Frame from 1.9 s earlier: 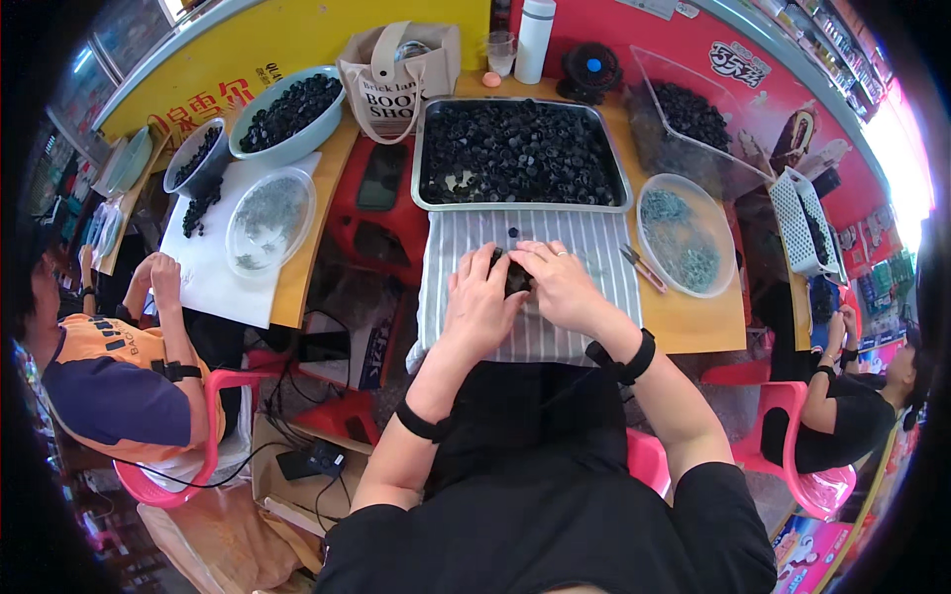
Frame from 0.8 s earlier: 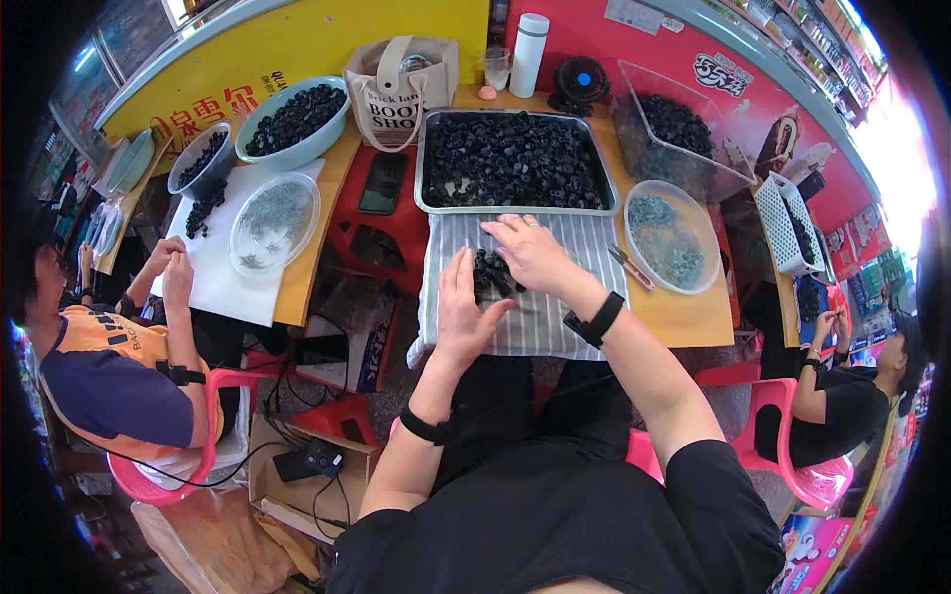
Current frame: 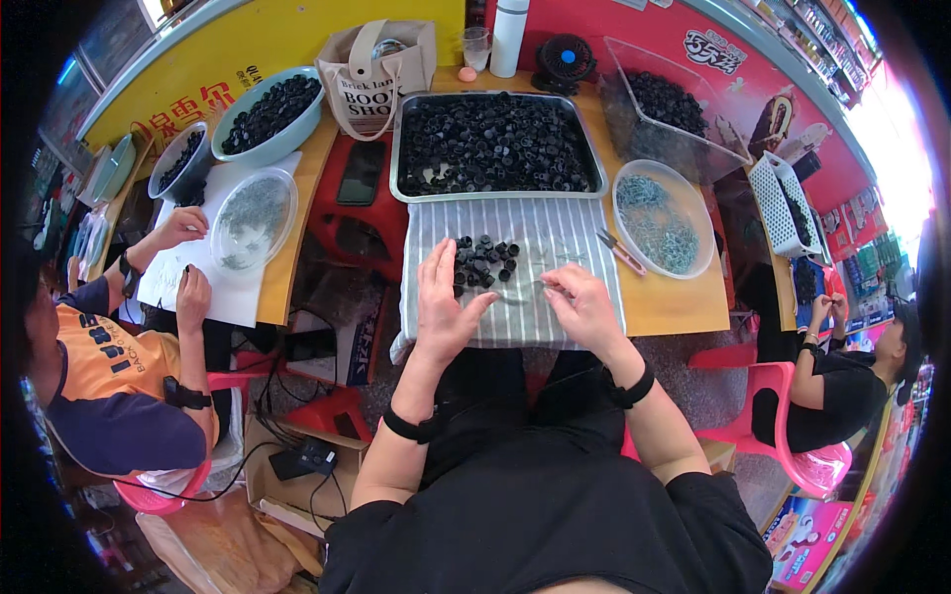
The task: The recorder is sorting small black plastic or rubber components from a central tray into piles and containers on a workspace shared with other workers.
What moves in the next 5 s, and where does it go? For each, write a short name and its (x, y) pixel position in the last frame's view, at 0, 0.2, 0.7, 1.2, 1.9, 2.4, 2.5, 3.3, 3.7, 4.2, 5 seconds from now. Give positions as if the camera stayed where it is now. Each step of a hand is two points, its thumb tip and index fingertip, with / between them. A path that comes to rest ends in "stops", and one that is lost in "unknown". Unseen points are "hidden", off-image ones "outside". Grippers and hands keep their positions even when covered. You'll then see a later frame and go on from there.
small black plastic cap: hidden hidden (531, 279) (496, 302) (496, 303) (497, 304) (496, 304) (494, 304) (495, 302) (496, 303) (503, 304)
left hand: (488, 298)/(451, 242) (488, 297)/(455, 245) (493, 302)/(497, 286) (490, 307)/(497, 289) unknown
right hand: (551, 296)/(546, 282) (541, 269)/(535, 257) (536, 290)/(532, 272) (524, 266)/(524, 262) (510, 261)/(514, 257) (558, 289)/(560, 282) (556, 303)/(557, 298) (554, 271)/(559, 272) (562, 299)/(558, 296) (561, 296)/(557, 292) (554, 308)/(547, 294)

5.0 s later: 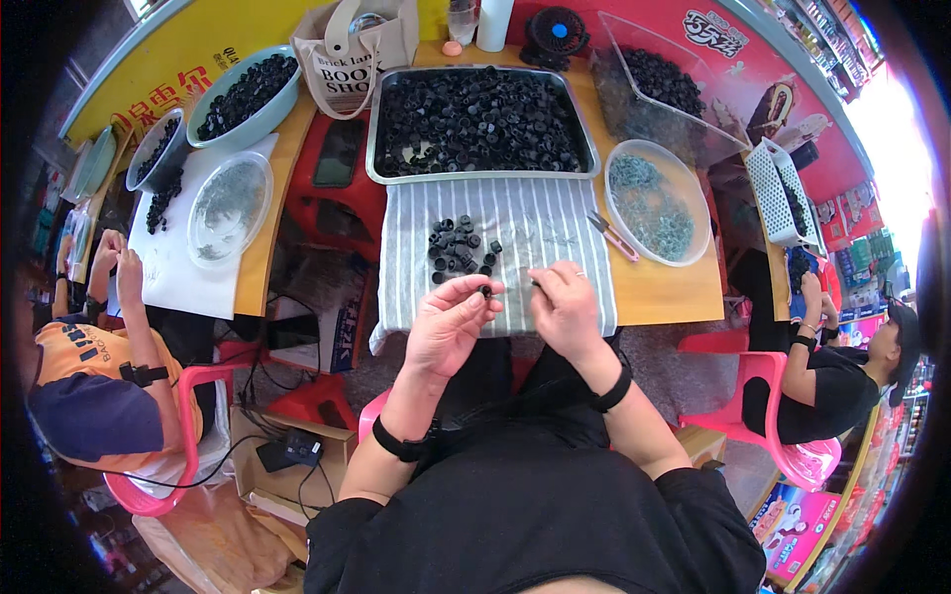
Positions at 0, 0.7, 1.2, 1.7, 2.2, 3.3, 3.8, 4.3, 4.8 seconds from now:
small black plastic cap: (486, 291) (519, 293) stops
left hand: (477, 300)/(486, 279) (504, 298)/(516, 278) (503, 298)/(515, 284) stops
right hand: (541, 294)/(533, 280) (553, 296)/(555, 287) (531, 308)/(535, 299) (531, 309)/(534, 299) (530, 311)/(537, 304) (528, 315)/(534, 308) (527, 314)/(534, 309) stops

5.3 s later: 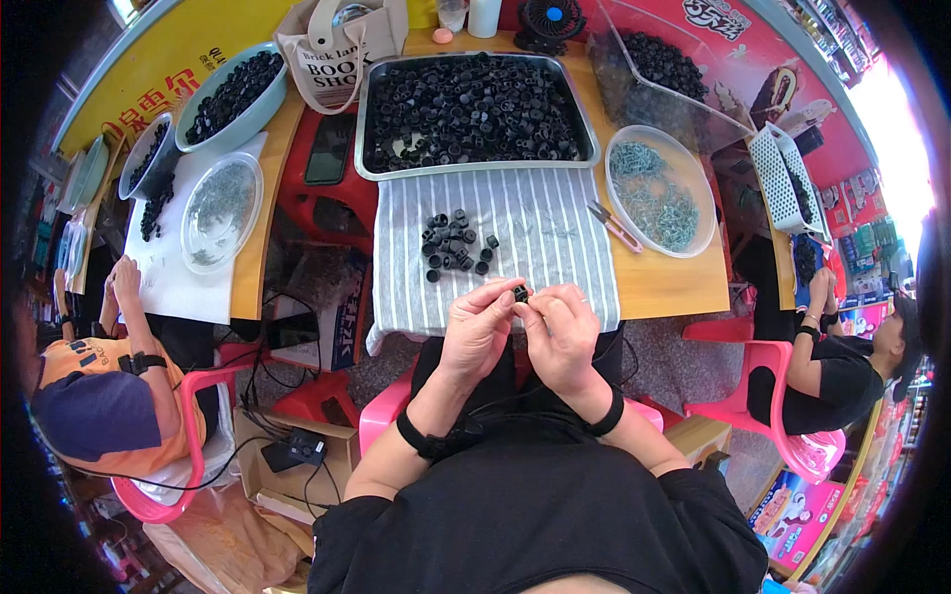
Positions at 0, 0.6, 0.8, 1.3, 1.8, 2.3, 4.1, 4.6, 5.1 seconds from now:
small black plastic cap: (520, 294) (519, 291) (517, 292) (516, 291) (515, 284) (545, 281) hidden hidden hidden
right hand: (524, 306)/(532, 306) (523, 301)/(532, 299) (523, 300)/(532, 299) (517, 298)/(531, 295) (517, 290)/(529, 289) (546, 293)/(550, 279) (530, 237)/(538, 235) (536, 236)/(543, 236) (494, 232)/(500, 232)

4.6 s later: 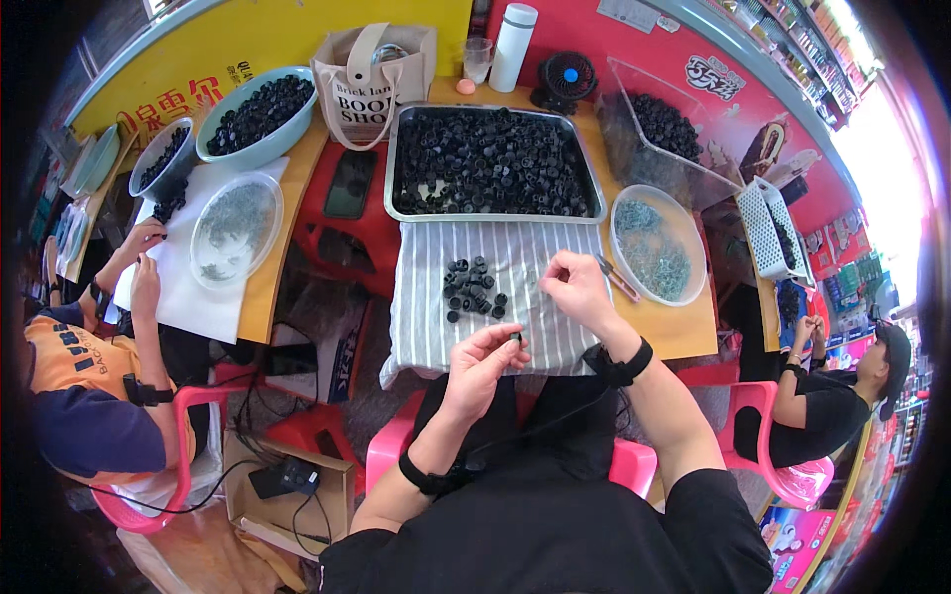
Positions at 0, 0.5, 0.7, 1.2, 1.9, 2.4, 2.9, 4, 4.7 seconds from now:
right hand: (546, 284)/(552, 284) (509, 278)/(515, 279) (502, 275)/(509, 276) (504, 274)/(510, 276) (491, 285)/(496, 280) (489, 283)/(486, 280) (538, 283)/(544, 286) (551, 326)/(559, 313) (548, 332)/(546, 323)

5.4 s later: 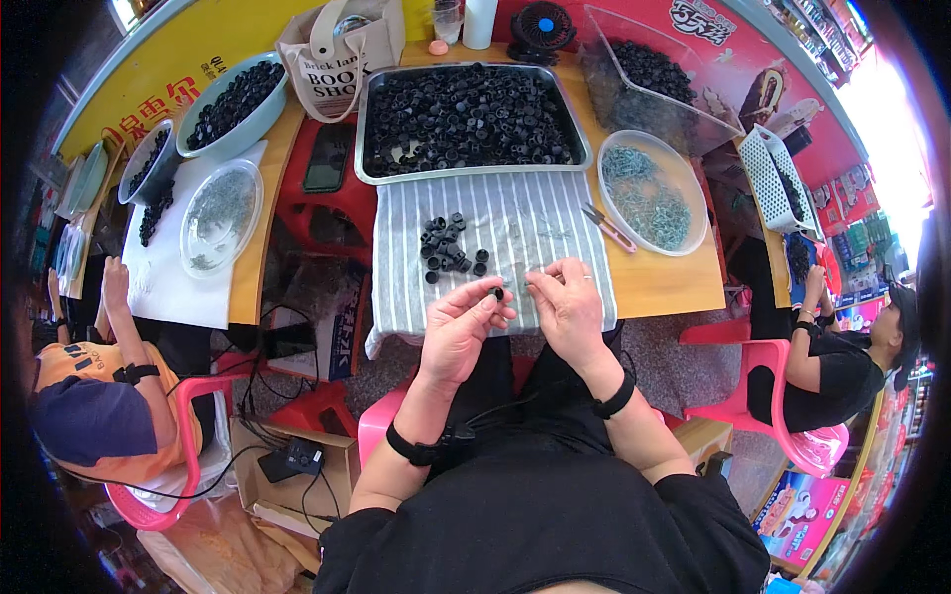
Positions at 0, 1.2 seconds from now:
right hand: (538, 289)/(537, 278) (511, 311)/(517, 302)

